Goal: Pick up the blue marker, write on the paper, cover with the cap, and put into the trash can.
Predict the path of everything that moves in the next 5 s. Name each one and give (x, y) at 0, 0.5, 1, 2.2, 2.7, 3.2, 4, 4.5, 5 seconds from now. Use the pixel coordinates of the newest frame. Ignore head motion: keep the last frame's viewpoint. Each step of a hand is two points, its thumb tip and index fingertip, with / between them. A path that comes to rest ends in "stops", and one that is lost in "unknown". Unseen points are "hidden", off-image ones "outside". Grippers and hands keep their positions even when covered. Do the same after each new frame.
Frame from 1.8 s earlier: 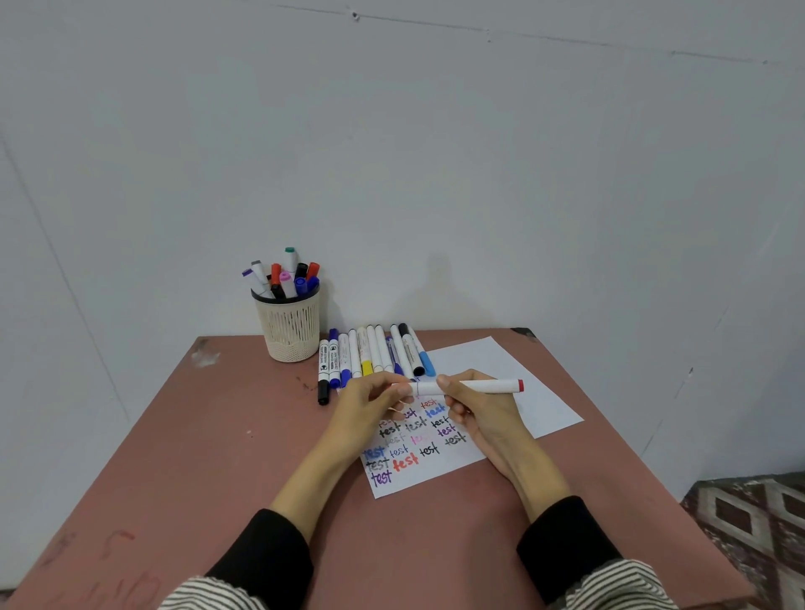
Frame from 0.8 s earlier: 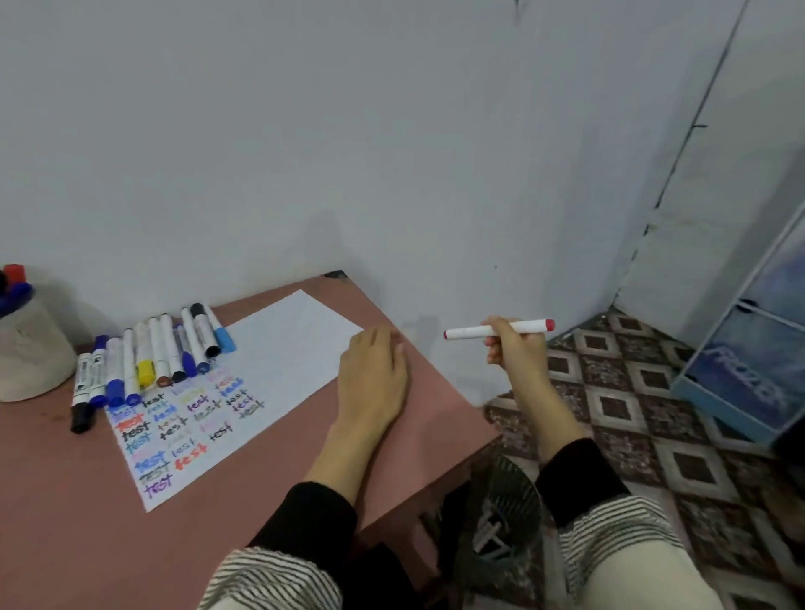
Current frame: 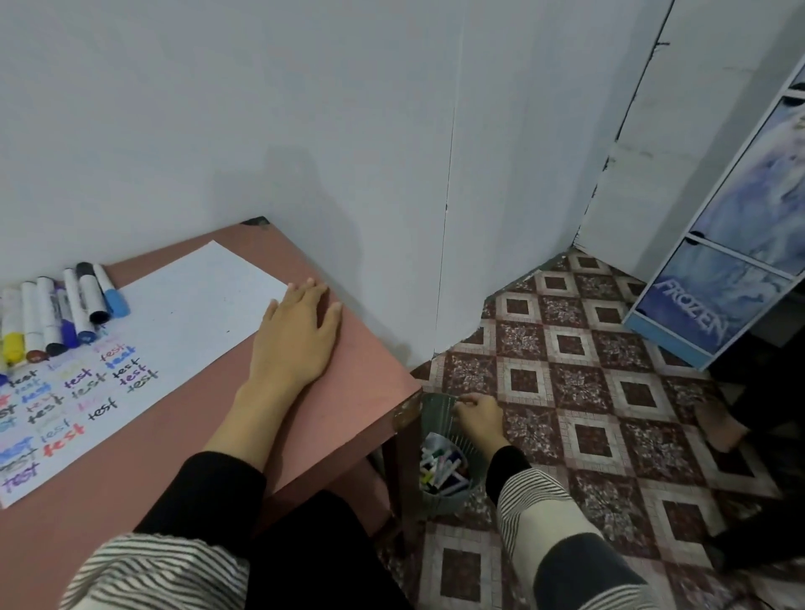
light blue marker: (109, 291) (109, 291) (109, 291) outside outside (75, 335) (127, 357) (132, 316) (198, 306)
light blue marker cap: (117, 303) (117, 303) (117, 303) outside outside (20, 373) (83, 389) (25, 372) outside
left hand: (332, 301)/(325, 284) (135, 313)/(149, 297) outside outside outside outside/(3, 375) (49, 379)/(9, 426) outside outside
right hand: (459, 409)/(457, 406) (307, 258)/(293, 259) (109, 296)/(135, 290) (99, 340)/(136, 304) (99, 336)/(125, 297) (41, 287)/(45, 311) (100, 255)/(127, 296) (68, 248)/(5, 274) (69, 311)/(106, 337)

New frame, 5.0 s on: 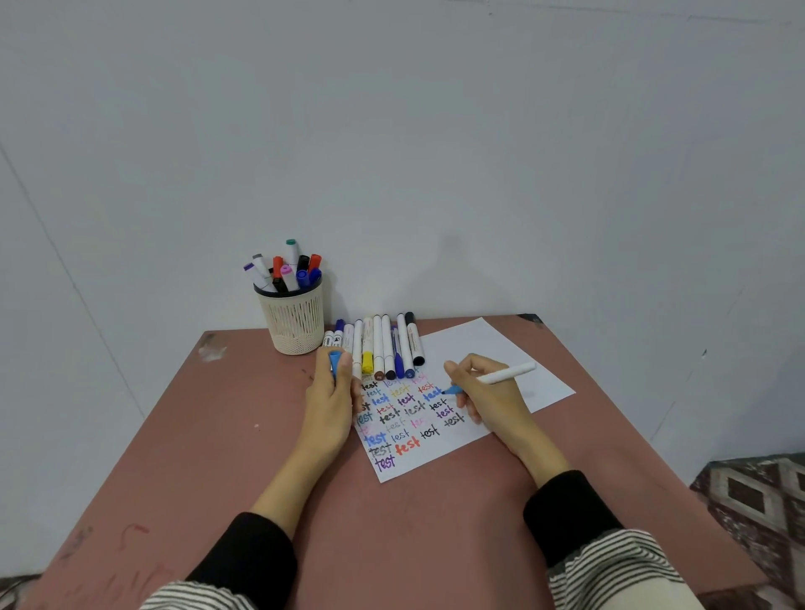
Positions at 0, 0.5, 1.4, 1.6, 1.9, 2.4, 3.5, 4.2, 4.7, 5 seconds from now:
light blue marker: (491, 379) (478, 390) (478, 389) (485, 387) (482, 389) (480, 387) (475, 369) (444, 384) (431, 387) (437, 394)
light blue marker cap: (335, 361) (339, 364) (342, 365) (342, 366) (342, 365) (342, 366) (370, 365) (393, 387) (393, 385) (406, 390)
left hand: (348, 351)/(354, 363) (351, 354)/(356, 362) (353, 357)/(357, 365) (352, 357)/(357, 365) (352, 357)/(356, 364) (353, 358)/(357, 365) (360, 364)/(377, 352) (400, 384)/(411, 381) (386, 381)/(398, 379) (392, 383)/(395, 384)
right hand: (445, 360)/(454, 386) (450, 398)/(475, 410) (456, 396)/(476, 411) (462, 389)/(484, 404) (456, 394)/(479, 410) (464, 395)/(481, 407) (460, 360)/(458, 368) (439, 381)/(432, 385) (435, 391)/(429, 389) (425, 391)/(419, 382)

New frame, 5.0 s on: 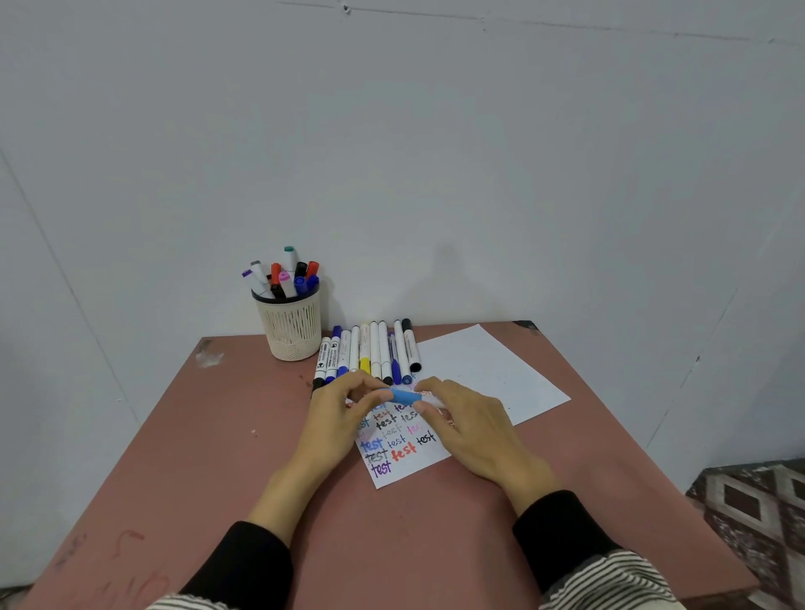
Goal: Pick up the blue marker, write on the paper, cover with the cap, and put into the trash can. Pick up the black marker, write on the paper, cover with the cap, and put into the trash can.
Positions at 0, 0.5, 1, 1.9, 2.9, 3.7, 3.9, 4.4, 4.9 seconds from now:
light blue marker: (433, 400) (432, 409) (438, 407) (760, 560) hidden hidden hidden hidden hidden
light blue marker cap: (402, 396) (402, 407) (408, 403) (742, 527) hidden hidden hidden hidden hidden
white paper with test writing: (448, 399) (448, 399) (448, 399) (448, 399) (481, 387) (446, 392) stops
white marker with large blue cap: (345, 355) (345, 355) (345, 355) (345, 355) (345, 355) (345, 355) (345, 355) (350, 353) (337, 374)
left hand: (389, 388)/(392, 390) (390, 400)/(396, 396) (394, 396)/(402, 392) (613, 431)/(585, 397) (572, 418)/(566, 399) (404, 378)/(419, 355) (368, 372)/(377, 353) (372, 373)/(366, 364) (382, 379)/(376, 385)
right hand: (421, 397)/(415, 388) (414, 402)/(416, 397) (422, 400)/(421, 397) (763, 565)/(746, 559) (722, 503)/(711, 488) (486, 384)/(484, 385) (464, 379)/(485, 360) stops

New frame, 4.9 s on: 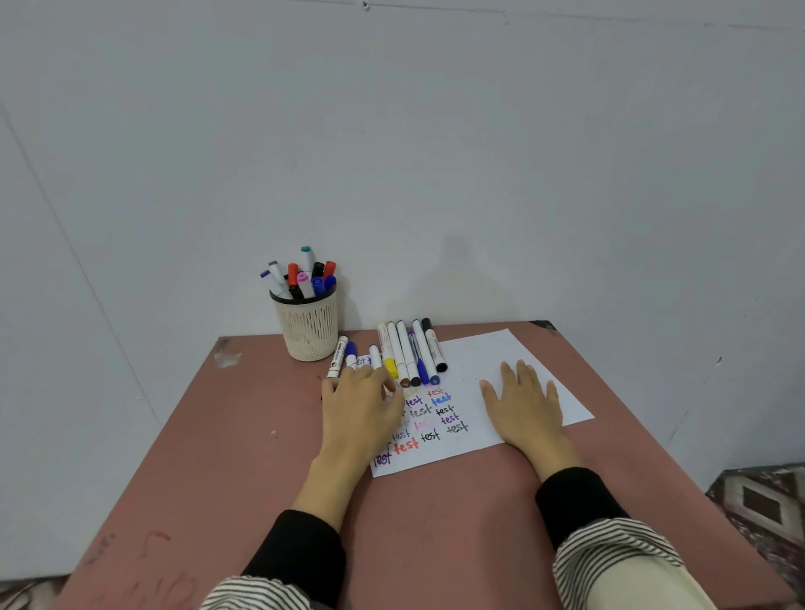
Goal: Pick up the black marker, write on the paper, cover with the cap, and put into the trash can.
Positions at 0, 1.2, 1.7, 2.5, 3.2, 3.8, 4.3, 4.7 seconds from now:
black whiteboard marker: (434, 345) (473, 350) (440, 370) (462, 374) (484, 382) (486, 396) stops
black marker cap: (426, 325) (452, 332) (441, 353) (418, 394) (370, 363) (372, 366) stops
white marker with large blue cap: (355, 375) (381, 427) (391, 429) (395, 426) stops
white marker with violet-blue end: (379, 369) (386, 382) (391, 380) (398, 381) stops
left hand: (401, 380)/(394, 387) (395, 379)/(394, 368) (419, 377)/(420, 354) (443, 385)/(416, 410) (385, 355)/(385, 377) (387, 360)/(386, 380) stops
right hand: (487, 380)/(507, 359) (494, 361)/(489, 366) (463, 363)/(465, 377) (476, 344)/(493, 368) (464, 370)/(456, 385) (455, 400)/(476, 418) (459, 392)/(484, 411) (462, 393)/(486, 411)

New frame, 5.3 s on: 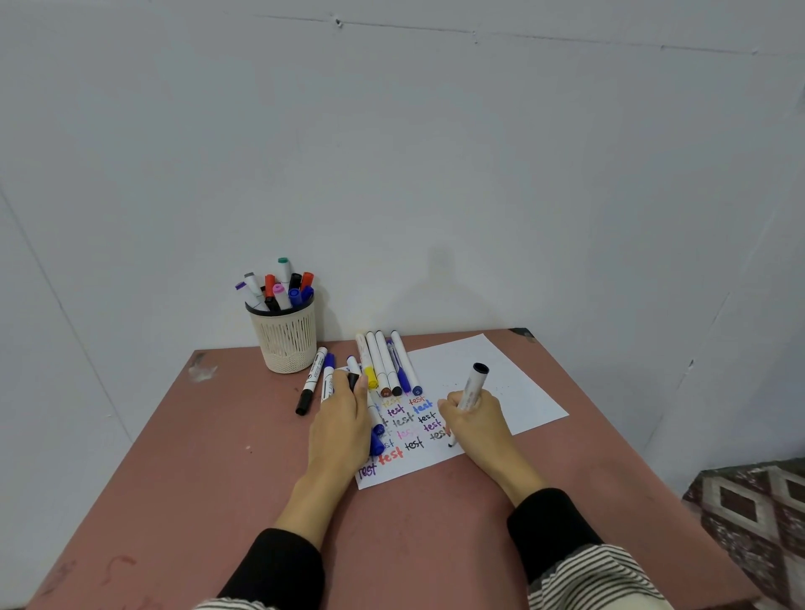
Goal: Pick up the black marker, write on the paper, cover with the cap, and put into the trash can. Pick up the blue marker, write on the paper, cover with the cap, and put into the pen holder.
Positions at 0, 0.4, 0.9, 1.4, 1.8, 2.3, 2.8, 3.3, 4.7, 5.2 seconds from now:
black whiteboard marker: (468, 399) (470, 398) (476, 395) (492, 380) (463, 379) (450, 384) (454, 382) (557, 372) hidden hidden
black marker cap: (352, 380) (353, 380) (353, 379) (362, 364) (388, 376) (402, 388) (409, 388) (515, 377) hidden hidden
left hand: (363, 375)/(360, 383) (364, 374)/(359, 379) (365, 373)/(363, 388) (362, 369)/(373, 359) (388, 379)/(394, 369) (403, 391)/(410, 380) (404, 384)/(413, 385) (452, 392)/(458, 379) (622, 442)/(594, 414) (467, 388)/(472, 378)
right hand: (444, 402)/(465, 419) (448, 403)/(464, 421) (449, 391)/(464, 417) (474, 357)/(452, 363) (449, 370)/(454, 380) (439, 378)/(433, 379) (445, 374)/(435, 381) (559, 353)/(557, 373) (735, 591)/(732, 582) (602, 390)/(584, 382)

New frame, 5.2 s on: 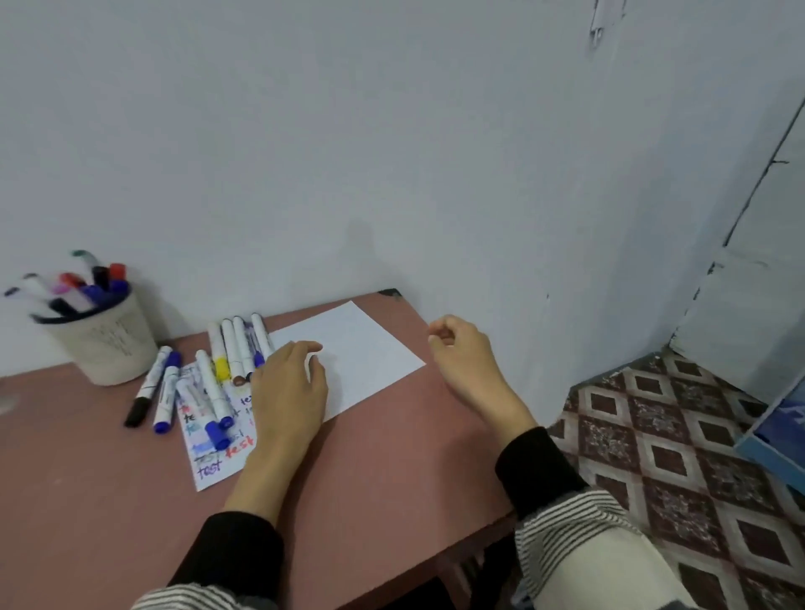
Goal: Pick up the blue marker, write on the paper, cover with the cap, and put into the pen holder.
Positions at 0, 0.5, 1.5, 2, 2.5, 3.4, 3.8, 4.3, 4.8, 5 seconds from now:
white marker with dark blue ends: (264, 338) (264, 338) (250, 344) (181, 352) (264, 347) (279, 361) (318, 339) (340, 352) (337, 363) (329, 366)
white marker with large blue cap: (203, 414) hidden hidden hidden (121, 440) (135, 420) (134, 417) (131, 414) (148, 400) (148, 400)
left hand: (312, 359)/(319, 347) (184, 377)/(189, 363) (188, 353)/(192, 337) (177, 344)/(185, 346) (227, 369)/(230, 363) (252, 377)/(253, 354) (240, 385)/(186, 343) (233, 395)/(204, 382) (239, 402)/(205, 398) (245, 405)/(200, 423)
right hand: (437, 334)/(423, 329) (272, 349)/(284, 337) (280, 340)/(266, 354) (274, 333)/(266, 342) (295, 306)/(287, 325) (272, 311)/(248, 327) (327, 299)/(277, 337) (281, 351)/(288, 356) (270, 361)/(280, 386) (260, 379)/(291, 402)

